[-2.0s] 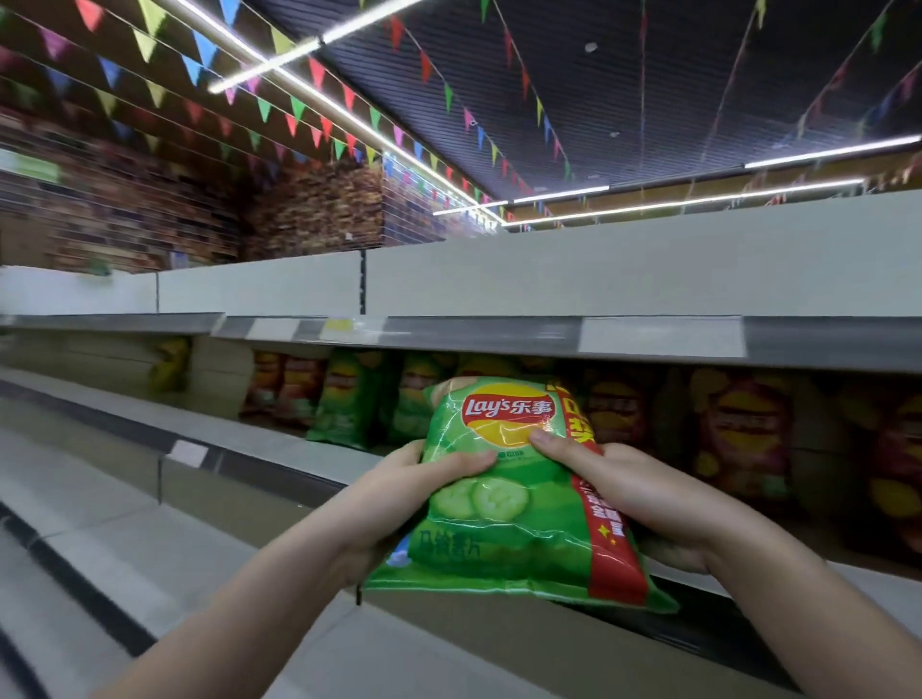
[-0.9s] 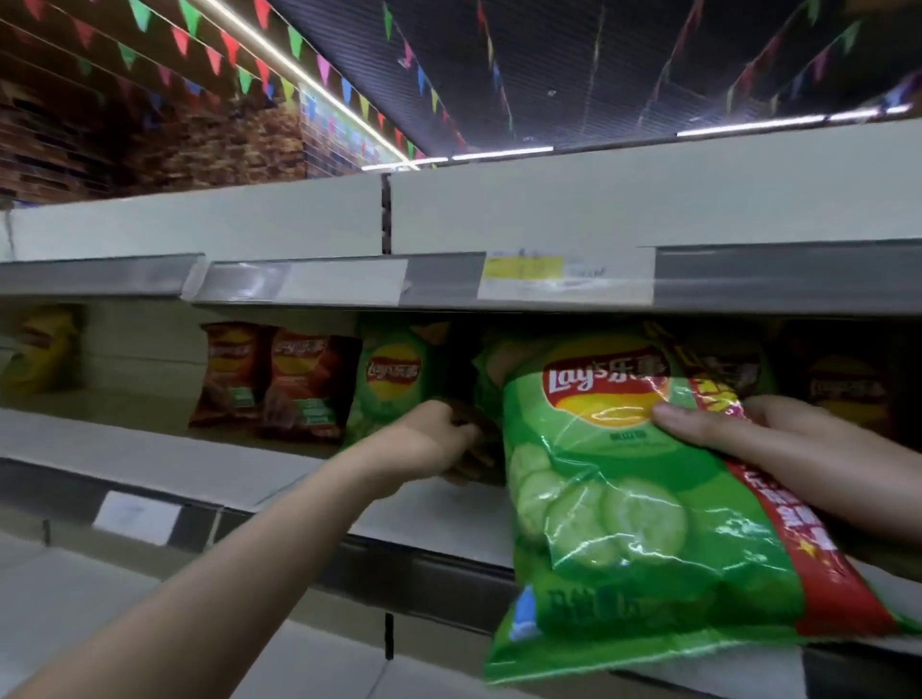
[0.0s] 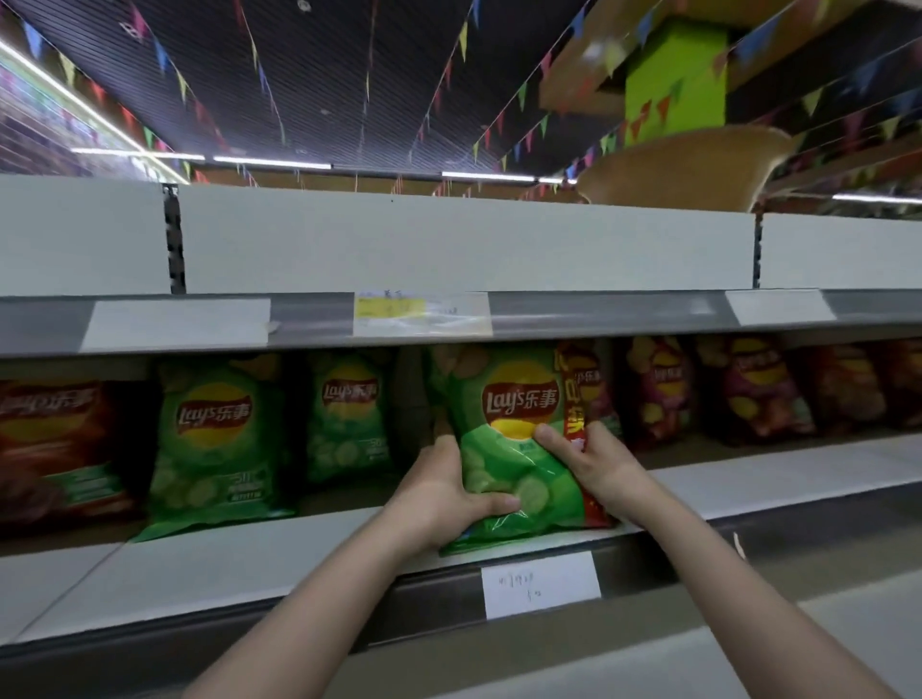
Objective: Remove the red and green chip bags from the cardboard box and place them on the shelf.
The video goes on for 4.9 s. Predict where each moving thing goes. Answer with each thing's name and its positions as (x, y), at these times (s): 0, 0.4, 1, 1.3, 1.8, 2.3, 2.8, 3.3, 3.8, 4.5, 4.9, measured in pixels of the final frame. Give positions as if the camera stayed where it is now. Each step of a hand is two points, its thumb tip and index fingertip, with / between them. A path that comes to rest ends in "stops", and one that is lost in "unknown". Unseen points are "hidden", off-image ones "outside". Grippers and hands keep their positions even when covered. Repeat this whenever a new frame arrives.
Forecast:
left hand: (523, 499)/(471, 446) (525, 504)/(473, 450) (519, 474)/(464, 449) (492, 437)/(457, 410) outside unknown
right hand: (527, 429)/(544, 447) (539, 433)/(570, 442) (563, 425)/(575, 434) (595, 434)/(600, 438) outside unknown

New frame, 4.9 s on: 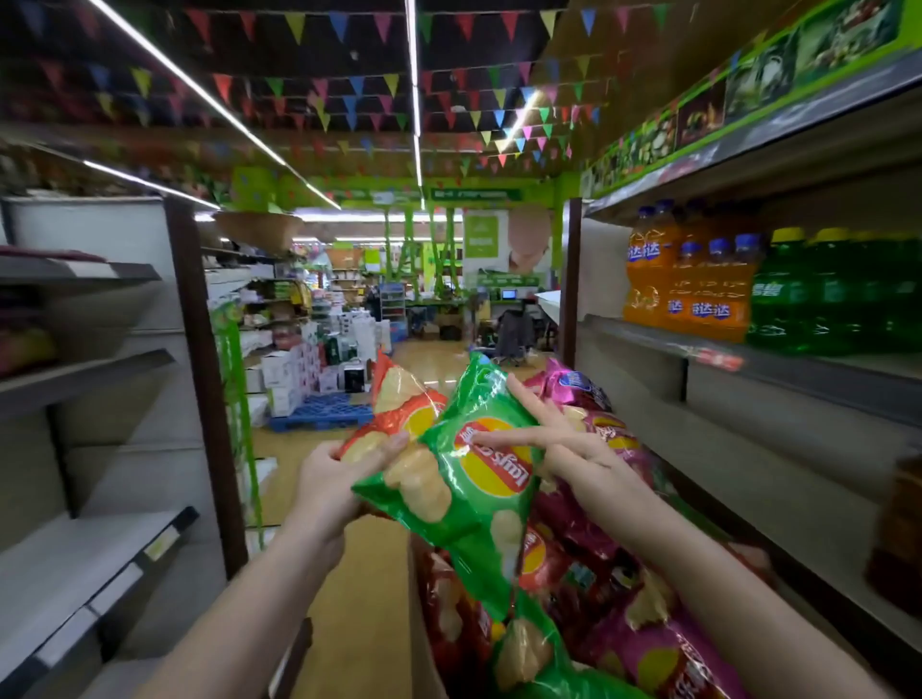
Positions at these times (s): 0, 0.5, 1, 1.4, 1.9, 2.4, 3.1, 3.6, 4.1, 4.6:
red Lay's chip bag: (401, 418) (379, 442) (54, 477) hidden hidden hidden outside outside outside outside
green Lay's cucumber chip bag: (468, 476) (496, 486) (265, 487) hidden hidden hidden outside outside outside hidden
left hand: (407, 436)/(381, 447) (355, 438)/(325, 458) outside unknown
right hand: (518, 448)/(470, 438) (503, 431)/(487, 453) (313, 400)/(262, 435) unknown

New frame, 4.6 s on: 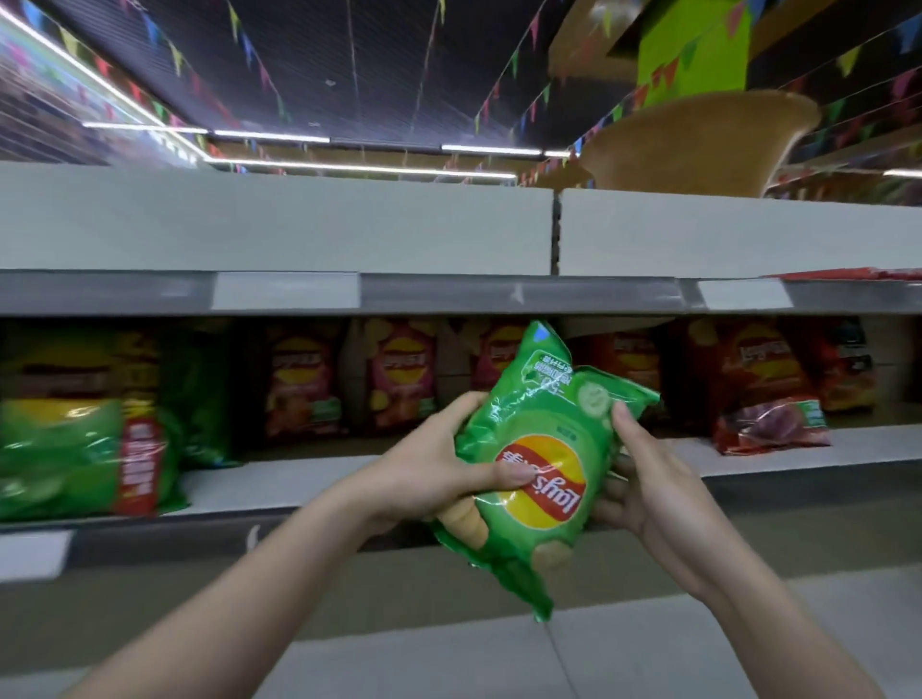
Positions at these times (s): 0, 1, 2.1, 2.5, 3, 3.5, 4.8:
green Lay's cucumber chip bag: (536, 461) outside outside outside outside outside outside
left hand: (532, 477)/(518, 416) outside outside outside outside outside outside
right hand: (605, 408)/(574, 419) outside outside outside outside outside outside

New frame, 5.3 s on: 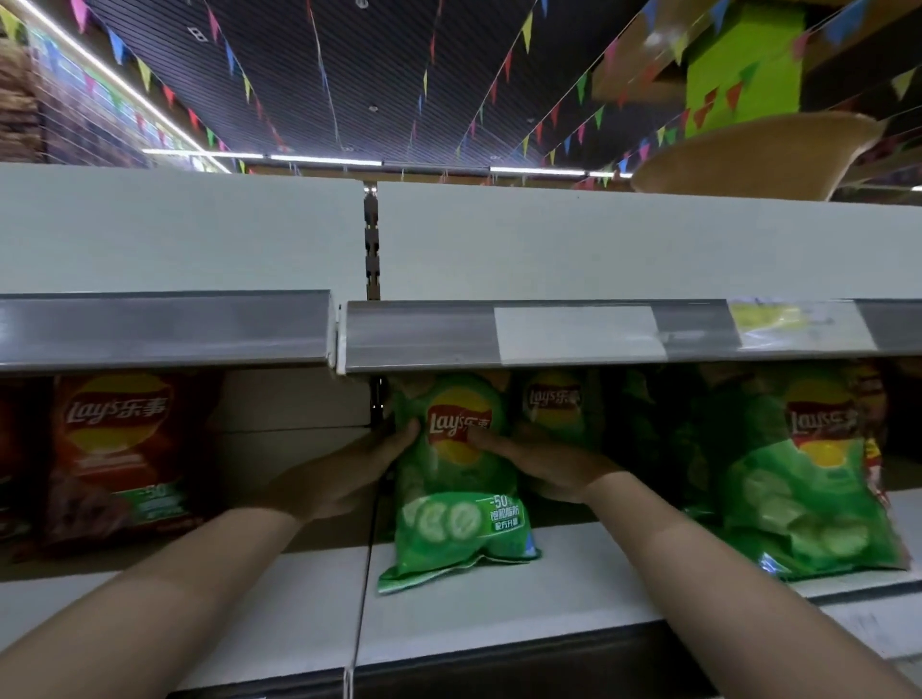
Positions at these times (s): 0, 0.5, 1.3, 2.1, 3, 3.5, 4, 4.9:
green Lay's cucumber chip bag: (458, 476) (465, 517) (487, 614) (494, 640) outside (206, 498) (282, 447) (283, 450)
green Lay's cucumber chip bag: hidden hidden (416, 379) (480, 406) (171, 444) hidden hidden hidden
green Lay's cucumber chip bag: (556, 411) (556, 411) (556, 411) (556, 411) (556, 411) (556, 411) (556, 411) (491, 497)
right hand: (460, 445)/(448, 417) (473, 463)/(491, 515) (498, 541)/(421, 522) outside/(437, 559) outside/(180, 595) (204, 490)/(232, 503) (235, 425)/(280, 427) (415, 442)/(410, 434)

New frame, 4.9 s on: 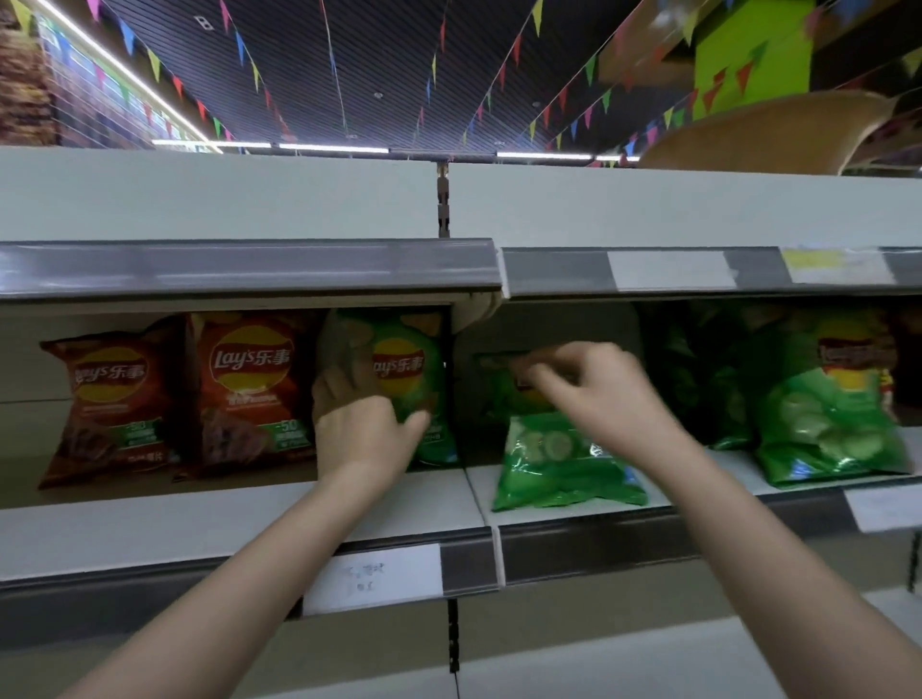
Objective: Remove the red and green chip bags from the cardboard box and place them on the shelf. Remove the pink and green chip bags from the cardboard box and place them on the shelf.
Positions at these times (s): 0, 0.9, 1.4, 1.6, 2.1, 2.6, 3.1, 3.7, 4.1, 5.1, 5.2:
green Lay's cucumber chip bag: (559, 432) (543, 399) (520, 385) (518, 383) (525, 383) stops
left hand: (429, 404)/(390, 417) (548, 363)/(559, 385) (526, 366)/(484, 349) (522, 371)/(469, 360) (536, 376)/(478, 385) (536, 380)/(533, 391) outside unknown
right hand: (527, 366)/(517, 365) (601, 413)/(606, 427) (540, 367)/(523, 359) (514, 358)/(500, 358) (513, 366)/(514, 366) (552, 412)/(565, 406) (897, 523)/(895, 512) unknown

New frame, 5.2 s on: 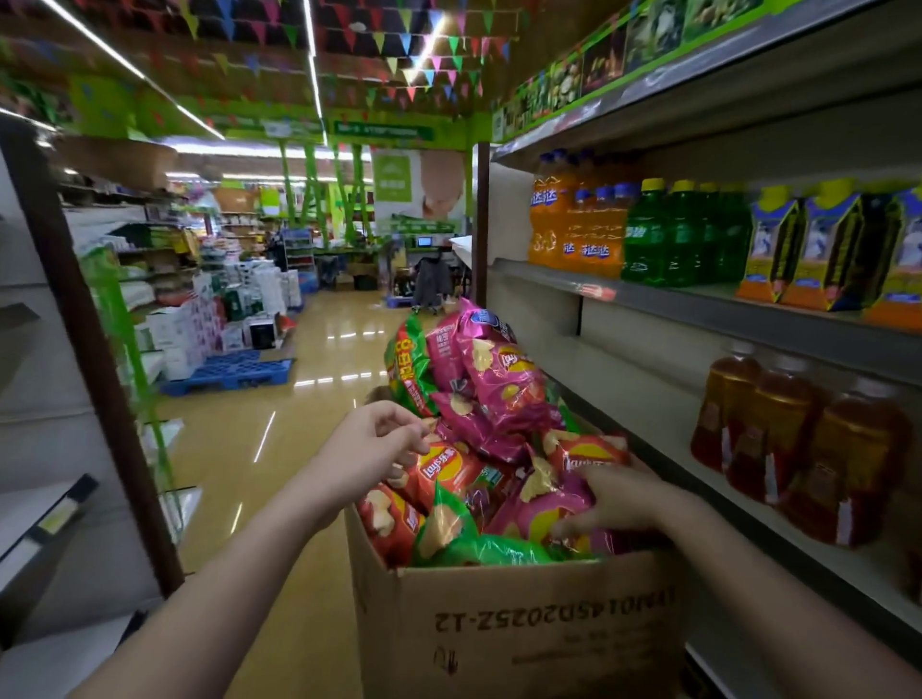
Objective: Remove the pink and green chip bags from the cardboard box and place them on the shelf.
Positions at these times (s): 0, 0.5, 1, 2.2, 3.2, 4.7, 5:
pink Lay's tomato chip bag: (555, 512) (491, 380) (332, 385) outside hidden hidden hidden
left hand: (415, 423)/(426, 430) (456, 375)/(459, 387) (340, 377)/(331, 379) unknown
right hand: (548, 533)/(566, 492) (494, 351)/(494, 348) (476, 569)/(489, 541) outside unknown

